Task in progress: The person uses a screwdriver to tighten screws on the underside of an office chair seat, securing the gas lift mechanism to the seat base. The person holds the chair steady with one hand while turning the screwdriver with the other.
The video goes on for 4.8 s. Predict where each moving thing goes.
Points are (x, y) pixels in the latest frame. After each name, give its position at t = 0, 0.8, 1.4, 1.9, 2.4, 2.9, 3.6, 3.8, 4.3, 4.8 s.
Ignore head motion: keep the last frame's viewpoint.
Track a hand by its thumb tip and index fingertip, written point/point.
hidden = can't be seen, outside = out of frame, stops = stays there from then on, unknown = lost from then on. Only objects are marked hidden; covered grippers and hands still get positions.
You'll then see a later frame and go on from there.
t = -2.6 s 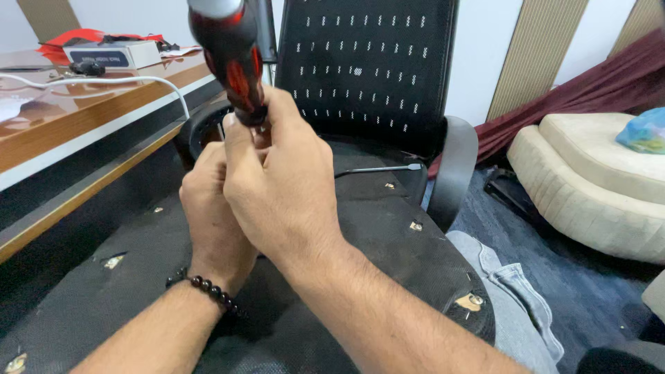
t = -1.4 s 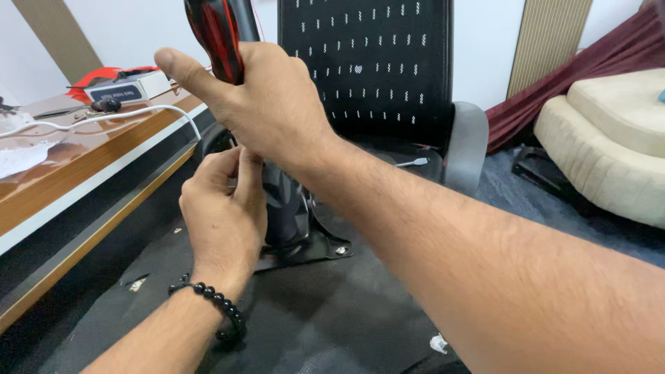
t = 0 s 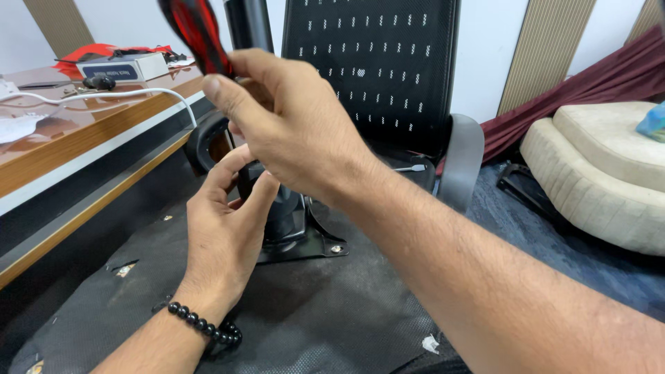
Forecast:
red and black screwdriver: (213, 58) (243, 60) (243, 62) (215, 62) (174, 75) (195, 73) (205, 59) (224, 77) (253, 66) (242, 67)
left hand: (278, 176)/(268, 156) (264, 154)/(262, 154) (269, 148)/(274, 162) (270, 148)/(278, 159) (272, 158)/(266, 142) (270, 171)/(254, 159) (273, 169)/(265, 187) (272, 174)/(261, 183) (273, 152)/(269, 156) (255, 144)/(267, 139)
right hand: (218, 89)/(220, 81) (210, 66)/(228, 71) (215, 99)/(239, 85) (202, 92)/(237, 86) (182, 106)/(212, 98) (222, 104)/(220, 81) (214, 91)/(214, 67) (202, 90)/(240, 79) (226, 76)/(236, 80) (210, 88)/(242, 96)

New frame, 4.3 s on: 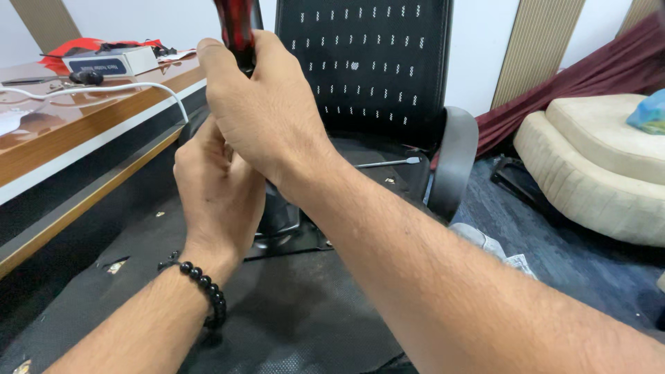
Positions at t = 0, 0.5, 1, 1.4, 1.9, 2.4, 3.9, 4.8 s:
red and black screwdriver: (241, 44) (229, 45) (220, 54) (227, 47) (217, 46) (214, 43) (224, 42) (257, 25)
left hand: (264, 135)/(260, 140) (244, 127)/(257, 123) (253, 132)/(267, 125) (254, 124)/(264, 123) (263, 124)/(266, 121) (256, 122)/(260, 119) (249, 113)/(253, 125) (262, 114)/(258, 89)
right hand: (212, 53)/(223, 59) (195, 64)/(229, 76) (200, 78)/(214, 59) (229, 81)/(223, 60) (220, 83)/(222, 60) (214, 79)/(238, 63) (202, 72)/(245, 72) (222, 45)/(239, 57)

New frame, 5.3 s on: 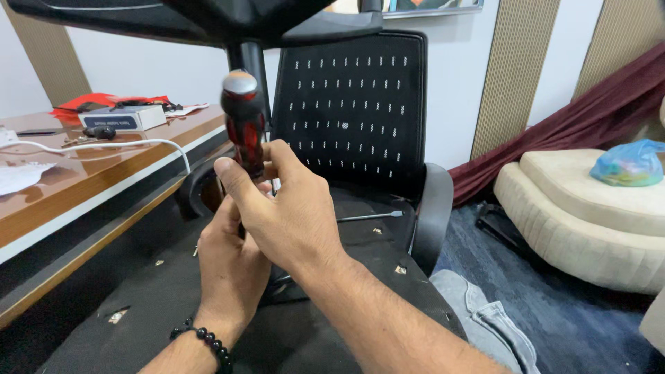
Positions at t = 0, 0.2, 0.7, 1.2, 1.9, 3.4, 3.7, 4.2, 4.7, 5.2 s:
red and black screwdriver: (249, 151) (254, 144) (223, 129) (228, 139) (213, 139) (230, 171) (209, 184) (208, 149) (228, 133) (243, 131)
left hand: (272, 209)/(268, 195) (267, 207)/(268, 196) (262, 205)/(265, 197) (252, 201)/(264, 191) (247, 197)/(259, 193) (274, 225)/(260, 218) (272, 226)/(264, 228) (277, 226)/(261, 216) (261, 210)/(254, 217) (261, 212)/(253, 222)
right hand: (227, 171)/(244, 174) (238, 175)/(249, 158) (231, 152)/(228, 125) (204, 160)/(240, 162) (232, 112)/(210, 123) (227, 202)/(231, 173) (198, 210)/(219, 189) (193, 172)/(207, 162) (213, 149)/(220, 144) (208, 149)/(250, 153)

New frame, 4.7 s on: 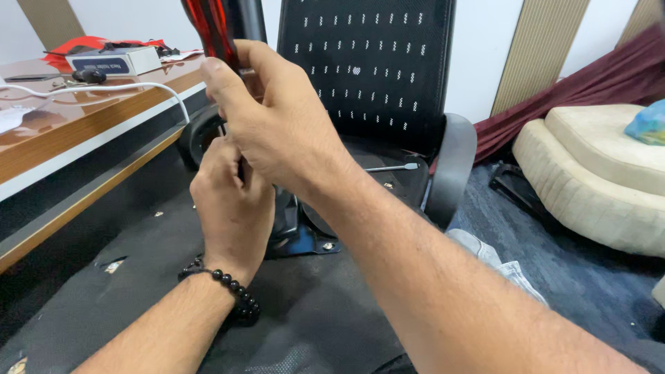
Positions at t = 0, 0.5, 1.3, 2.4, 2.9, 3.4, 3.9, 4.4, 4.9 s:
red and black screwdriver: (220, 47) (240, 48) (218, 49) (216, 84) (233, 88) (233, 72) (229, 79) (226, 84) (235, 83)
left hand: (263, 146)/(255, 154) (263, 149)/(255, 161) (253, 123)/(245, 104) (257, 55)/(257, 105) (282, 82)/(271, 133) (264, 96)/(267, 127) (261, 95)/(264, 126) (268, 89)/(270, 125) (274, 92)/(271, 126)
right hand: (201, 56)/(212, 61) (198, 65)/(249, 77) (174, 72)/(230, 84) unknown

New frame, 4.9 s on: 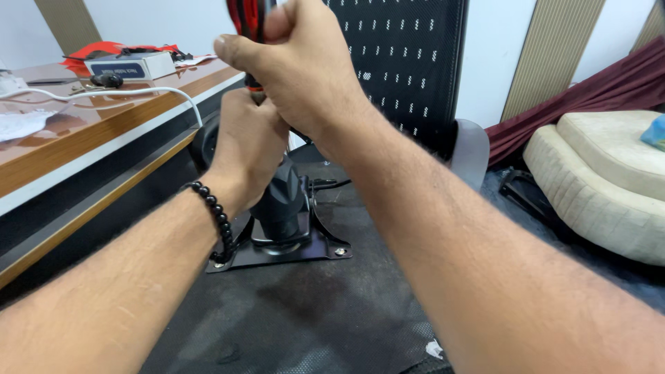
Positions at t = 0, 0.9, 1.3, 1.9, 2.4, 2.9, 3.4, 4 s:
red and black screwdriver: (253, 81) (242, 83) (256, 30) (238, 29) (237, 34) (242, 29) (228, 33) (231, 40)
left hand: (291, 90)/(287, 124) (292, 92)/(287, 124) (295, 100)/(301, 128) (296, 105)/(291, 132) (301, 106)/(296, 121) (299, 105)/(299, 128) (295, 103)/(295, 124) (299, 106)/(294, 127)
right hand: (220, 43)/(245, 48) (202, 41)/(211, 34) (203, 42)/(244, 44) (207, 51)/(235, 42) (204, 54)/(241, 39) (211, 48)/(256, 49) (212, 60)/(239, 53) (204, 61)/(244, 43)

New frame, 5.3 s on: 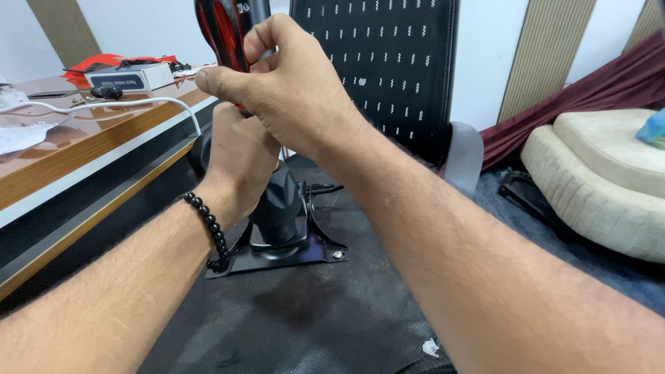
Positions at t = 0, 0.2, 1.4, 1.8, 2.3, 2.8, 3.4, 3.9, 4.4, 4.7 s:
red and black screwdriver: (233, 54) (230, 44) (226, 46) (237, 35) (226, 39) (226, 46) (226, 36) (230, 23) (257, 101) (252, 21)
left hand: (287, 108)/(288, 132) (288, 107)/(286, 130) (287, 102)/(286, 127) (283, 99)/(286, 127) (288, 107)/(286, 130) (302, 107)/(289, 138) (297, 105)/(288, 137) (297, 99)/(287, 139) (299, 107)/(288, 147) (311, 116)/(297, 143)
right hand: (209, 75)/(243, 59) (218, 64)/(210, 41) (207, 83)/(212, 64) (194, 63)/(225, 58) (200, 61)/(223, 49) (215, 77)/(218, 52) (209, 63)/(219, 52) (172, 43)/(195, 33) (229, 14)/outside (243, 76)/(244, 57)

